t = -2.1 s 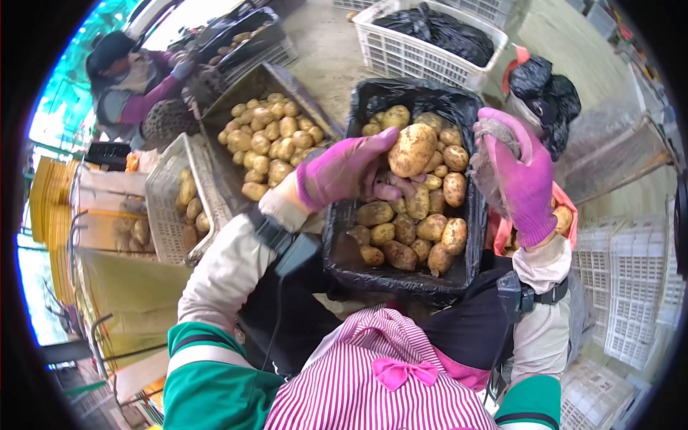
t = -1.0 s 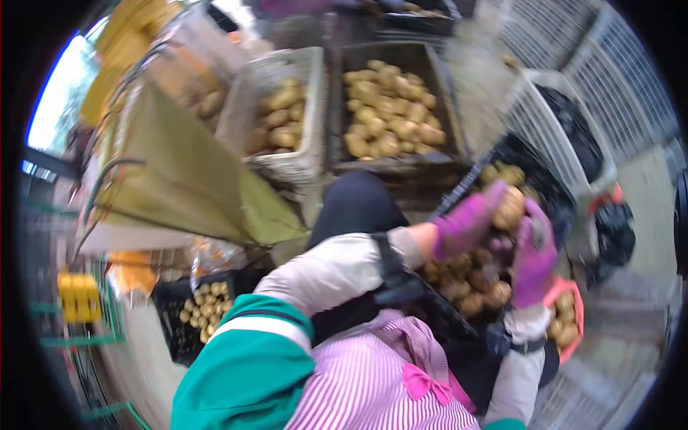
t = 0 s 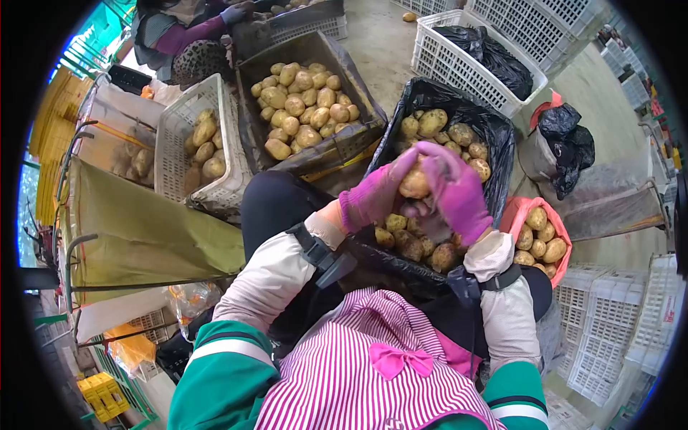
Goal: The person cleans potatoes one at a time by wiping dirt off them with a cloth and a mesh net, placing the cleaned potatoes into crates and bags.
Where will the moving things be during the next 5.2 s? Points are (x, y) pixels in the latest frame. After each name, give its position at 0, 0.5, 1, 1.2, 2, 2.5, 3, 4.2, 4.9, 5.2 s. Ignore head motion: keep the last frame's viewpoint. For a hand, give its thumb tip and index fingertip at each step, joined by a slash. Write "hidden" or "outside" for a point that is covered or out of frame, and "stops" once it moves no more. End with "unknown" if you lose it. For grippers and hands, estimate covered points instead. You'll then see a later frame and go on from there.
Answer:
gray-brown wiping cloth: (432, 218) (439, 208) (448, 214) (481, 199) (553, 208) (554, 205) (525, 204) (469, 219) (520, 195) (497, 205)
round speckled potato: (415, 178) (276, 177) hidden hidden hidden hidden hidden hidden hidden hidden
long yellow potato: (435, 198) (435, 198) (435, 198) (435, 198) (435, 198) (435, 198) (435, 198) hidden (437, 192) (459, 182)
left hand: (422, 198)/(427, 159) (248, 159)/(287, 155) (197, 344)/(203, 337) (179, 287)/(187, 278) (423, 180)/(418, 170) (424, 191)/(414, 169) (414, 123)/(422, 123) (258, 42)/(275, 41) (445, 210)/(433, 205) (465, 172)/(461, 178)
right hand: (424, 165)/(426, 146) (451, 147)/(446, 139) (460, 141)/(455, 128) (511, 119)/(508, 107) (556, 194)/(556, 175) (554, 194)/(552, 175) (533, 172)/(530, 152) (478, 170)/(470, 153) (523, 191)/(521, 175) (503, 194)/(499, 174)

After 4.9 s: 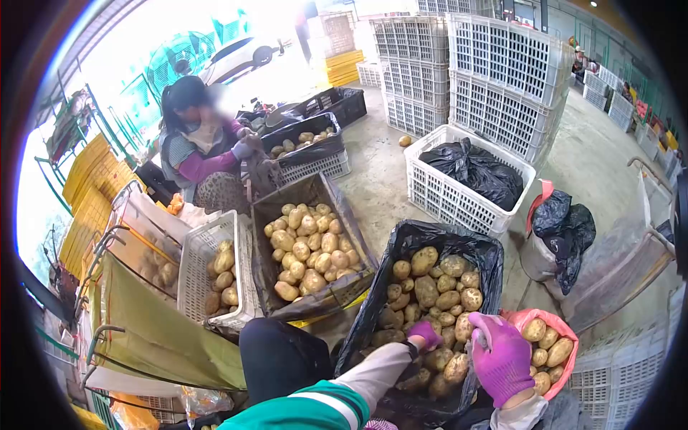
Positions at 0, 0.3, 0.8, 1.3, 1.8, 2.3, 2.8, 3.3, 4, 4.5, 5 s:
gray-brown wiping cloth: (476, 340) (456, 351) (404, 312) (399, 285) (380, 310) (380, 314) (399, 292) (420, 288) (396, 296) (421, 286) (362, 332)
long yellow potato: (431, 326) (442, 320) (360, 305) (399, 326) (388, 320) (372, 296) (385, 313) (372, 317) (374, 318) (376, 326) (362, 302)
left hand: (439, 342)/(429, 338) (446, 311)/(446, 315) (345, 307)/(369, 284) (399, 319)/(404, 299) (379, 299)/(394, 294) (373, 293)/(379, 284) (382, 303)/(386, 286) (383, 345)/(352, 295) (366, 315)/(378, 301) (358, 306)/(391, 311) (348, 298)/(386, 296)
right hand: (479, 336)/(478, 320) (462, 340)/(459, 321) (420, 313)/(429, 285) (414, 288)/(406, 275) (368, 313)/(375, 292) (363, 316)/(372, 295) (395, 295)/(400, 272) (410, 284)/(409, 271) (381, 302)/(389, 273) (406, 286)/(405, 280) (362, 337)/(350, 307)

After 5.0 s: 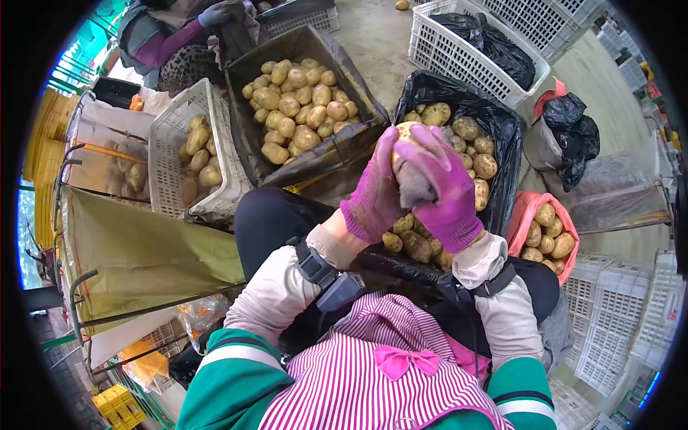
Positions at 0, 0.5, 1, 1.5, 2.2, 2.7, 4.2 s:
gray-brown wiping cloth: (415, 183) (468, 142) (465, 152) (454, 164) (480, 159) (458, 166) (593, 205)
long yellow potato: (406, 145) (419, 162) (426, 165) (420, 181) (431, 163) (430, 176) (317, 128)
left hand: (397, 137)/(431, 141) (402, 135)/(447, 154) (440, 213)/(420, 137) (430, 168)/(433, 141) (451, 181)/(447, 140) (441, 194)/(437, 144) (430, 201)/(428, 196)
right hand: (410, 190)/(405, 147) (441, 146)/(443, 126) (443, 147)/(450, 123) (419, 165)/(421, 133) (473, 150)/(460, 126) (438, 162)/(442, 138) (632, 201)/(621, 179)

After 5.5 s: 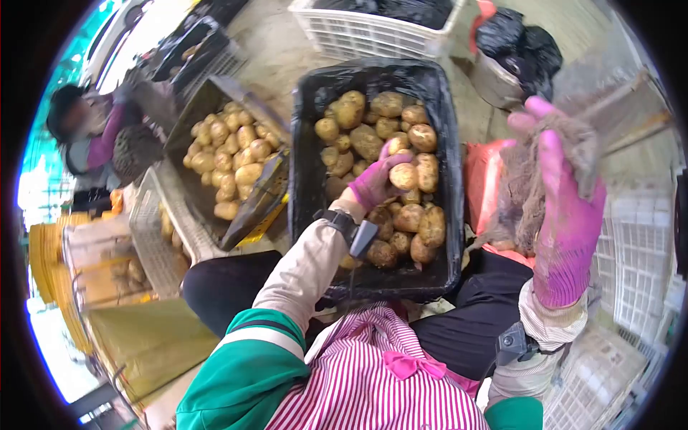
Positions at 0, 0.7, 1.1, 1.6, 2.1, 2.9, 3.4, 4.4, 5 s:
gray-brown wiping cloth: (532, 183) (382, 228) (351, 271) (355, 276) (312, 317) (305, 268) (344, 237) (497, 224) (492, 193)
small yellow potato: (403, 175) (275, 217) (220, 274) (111, 411) hidden hidden hidden hidden hidden
pair of small potatoes: hidden hidden (318, 224) (312, 228) (265, 283) (255, 310) (81, 382) hidden hidden
left hand: (412, 182)/(413, 149) (277, 227)/(271, 197) (206, 278)/(217, 258) (108, 415)/(103, 405) (200, 313)/(174, 279) (228, 311)/(255, 268) (88, 374)/(81, 357) (420, 224)/(423, 209) (426, 240)/(441, 216)
right hand: (556, 132)/(542, 105) (359, 211)/(353, 165) (320, 220)/(295, 193) (316, 219)/(294, 197) (266, 282)/(243, 243) (292, 233)/(273, 205) (322, 187)/(313, 163) (546, 158)/(514, 111) (545, 125)/(506, 86)

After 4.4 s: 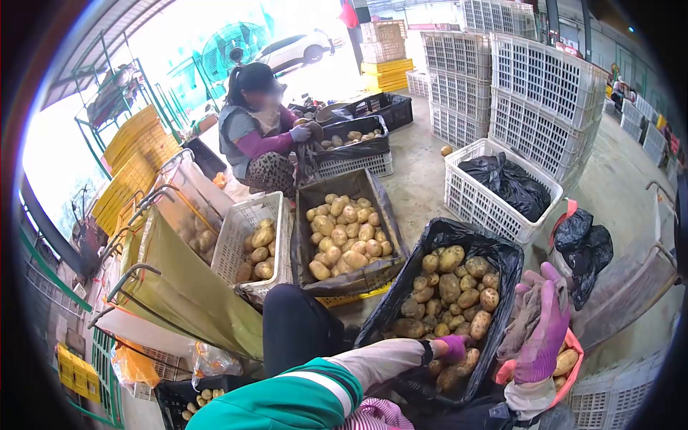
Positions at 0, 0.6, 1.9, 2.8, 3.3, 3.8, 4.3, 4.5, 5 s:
gray-brown wiping cloth: (525, 317) (526, 307) (389, 294) (436, 271) (413, 290) (427, 286) (427, 278) (424, 281) (390, 286)
large oval tan potato: hidden hidden (411, 277) (410, 303) (391, 287) (406, 307) (417, 330) (402, 301) (392, 313)
left hand: (460, 357)/(466, 349) (462, 365)/(480, 352) (402, 312)/(395, 276) (384, 280)/(410, 290) (377, 280)/(390, 271) (386, 285)/(406, 288) (405, 304)/(416, 298) (399, 313)/(393, 281) (397, 328)/(385, 286)
right hand: (551, 284)/(546, 269) (556, 275)/(547, 259) (381, 299)/(389, 270) (427, 264)/(427, 260) (399, 289)/(402, 270) (419, 287)/(431, 263) (425, 291)/(424, 267) (418, 286)/(424, 262) (393, 290)/(392, 281)

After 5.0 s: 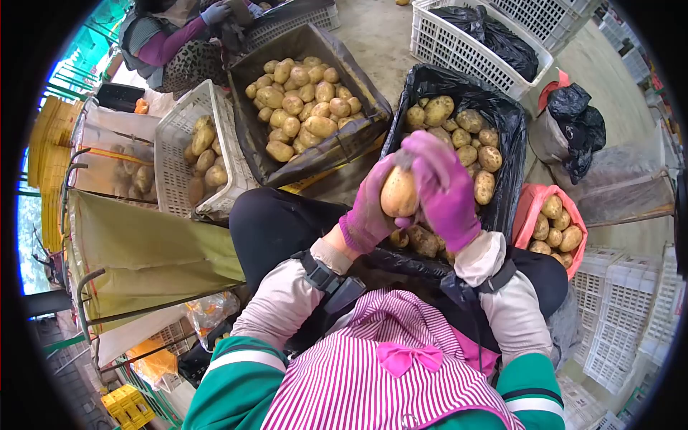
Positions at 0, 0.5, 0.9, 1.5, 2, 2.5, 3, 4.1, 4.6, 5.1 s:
gray-brown wiping cloth: (409, 159) (442, 160) (480, 143) (552, 113) (578, 127) (555, 121) (498, 116) (452, 123) (466, 138) (430, 158)
large oval tan potato: (400, 190) (409, 178) (395, 155) (299, 141) stops
muddy oblong potato: hidden hidden hidden hidden hidden hidden (436, 139) (348, 107) (403, 125) (389, 115)
left hand: (417, 213)/(396, 158) (429, 214)/(405, 148) (408, 184)/(406, 154) (393, 153)/(393, 150) (436, 229)/(437, 221) (432, 230)/(427, 222) (438, 123)/(458, 138) (369, 129)/(335, 99) (405, 146)/(394, 106) (403, 148)/(364, 99)
right hand: (416, 165)/(409, 150) (459, 137)/(442, 128) (388, 198)/(371, 185) (568, 122)/(575, 101) (592, 149)/(594, 127) (566, 144)/(571, 118) (496, 156)/(515, 107) (517, 136)/(514, 108) (479, 145)/(470, 117) (476, 141)/(472, 122)

